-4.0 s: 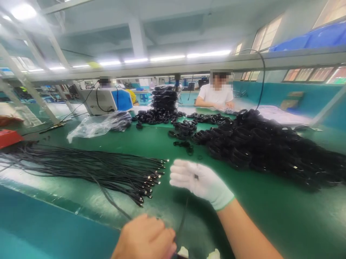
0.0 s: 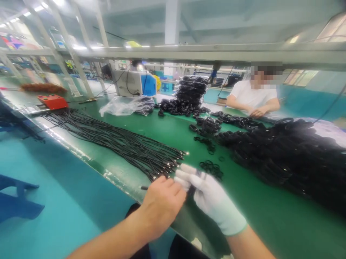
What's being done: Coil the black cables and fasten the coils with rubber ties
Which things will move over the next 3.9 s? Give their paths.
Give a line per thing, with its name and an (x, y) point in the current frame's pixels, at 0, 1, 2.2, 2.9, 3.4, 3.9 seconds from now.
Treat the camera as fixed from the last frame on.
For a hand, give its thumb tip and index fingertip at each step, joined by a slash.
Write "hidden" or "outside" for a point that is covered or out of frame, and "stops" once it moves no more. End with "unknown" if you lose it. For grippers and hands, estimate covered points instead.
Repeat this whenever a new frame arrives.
black cable: (192, 189) (185, 208) (193, 211) (192, 200) (187, 191) (186, 195)
left hand: (181, 193)/(177, 201) (181, 184)/(182, 186) (187, 202)/(201, 195) (185, 186)/(197, 187) (179, 182)/(192, 185) (180, 182)/(182, 179)
right hand: (190, 175)/(184, 167) (182, 196)/(170, 200) (192, 235)/(190, 258) (204, 195)/(198, 170) (179, 207)/(171, 183) (181, 192)/(173, 187)

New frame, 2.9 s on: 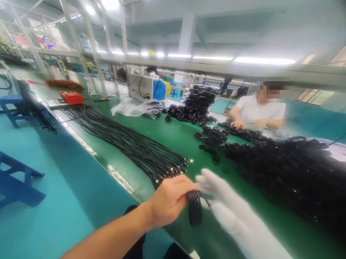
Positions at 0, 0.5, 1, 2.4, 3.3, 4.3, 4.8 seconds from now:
black cable: (195, 208) (191, 197) (189, 201) (192, 202) (200, 196) (214, 195) (210, 185)
left hand: (189, 192)/(201, 195) (183, 187)/(196, 192) (183, 188)/(185, 185) (182, 188)/(188, 185) (205, 174)/(206, 173) unknown
right hand: (209, 204)/(203, 178) (183, 213)/(175, 187) (185, 197)/(177, 192) (186, 199)/(179, 196) (193, 198)/(185, 189) (213, 207)/(203, 196) (199, 194)/(195, 177)

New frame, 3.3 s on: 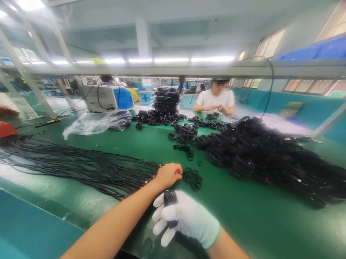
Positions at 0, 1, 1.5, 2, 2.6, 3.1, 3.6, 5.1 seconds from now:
black cable: (171, 208) (181, 203) (179, 192) (170, 205) (176, 207) (170, 206) (164, 192) (160, 197)
black rubber tie: hidden hidden (160, 205) (172, 219) (169, 204) (170, 197) hidden hidden
right hand: (162, 216)/(157, 205) (178, 220)/(172, 208) (169, 207)/(166, 188) (160, 224)/(160, 187) (173, 229)/(166, 201) (173, 203)/(158, 202) (164, 202)/(159, 188) (157, 214)/(156, 197)

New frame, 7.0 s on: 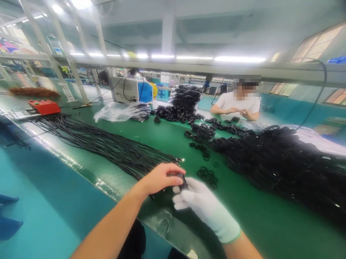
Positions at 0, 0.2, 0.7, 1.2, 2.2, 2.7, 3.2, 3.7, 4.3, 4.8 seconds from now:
black cable: (183, 183) (182, 182) (184, 186) (198, 165) hidden hidden hidden hidden hidden hidden
black cable: hidden hidden hidden hidden hidden hidden (150, 164) (190, 190) (206, 184) (204, 209)
left hand: (181, 179)/(186, 173) (178, 173)/(183, 167) (178, 185)/(186, 172) (173, 164)/(175, 161) (173, 176)/(177, 178) (132, 156)/(135, 157) (131, 150)/(136, 149) (180, 187)/(184, 182) (188, 171)/(193, 174) (187, 221)/(186, 225)
right hand: (184, 188)/(177, 182) (183, 190)/(178, 180) (188, 182)/(177, 181) (197, 169)/(196, 161) (204, 131)/(210, 123) (168, 186)/(170, 179) unknown

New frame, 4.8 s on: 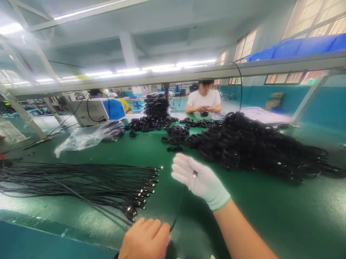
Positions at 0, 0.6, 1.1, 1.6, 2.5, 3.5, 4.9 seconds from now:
black cable: (177, 214) (175, 210) (174, 200) (176, 206) (172, 204) (168, 207) (162, 234)
left hand: (164, 235)/(167, 239) (168, 184)/(168, 188) (167, 213)/(164, 220) (151, 190)/(155, 196) (151, 194)/(153, 201) (148, 204)/(152, 211) (156, 211)/(154, 211)
right hand: (189, 158)/(181, 156) (172, 199)/(153, 206) (168, 190)/(159, 189) (178, 195)/(157, 187) (170, 193)/(157, 188) (164, 190)/(155, 184) (158, 223)/(150, 229)

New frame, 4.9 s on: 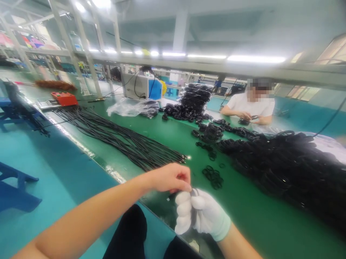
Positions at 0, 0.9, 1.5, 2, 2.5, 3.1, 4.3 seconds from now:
black cable: (194, 211) (167, 231) (198, 222) (201, 202) (187, 220) (185, 218) (175, 237)
left hand: (191, 190)/(187, 188) (92, 199)/(95, 201) (194, 207)/(199, 213) (191, 197)/(193, 204) unknown
right hand: (194, 200)/(181, 200) outside/(138, 245) (212, 207)/(172, 239) (200, 210)/(181, 221) (197, 175)/(185, 174) (192, 204)/(177, 201) (174, 234)/(168, 228)

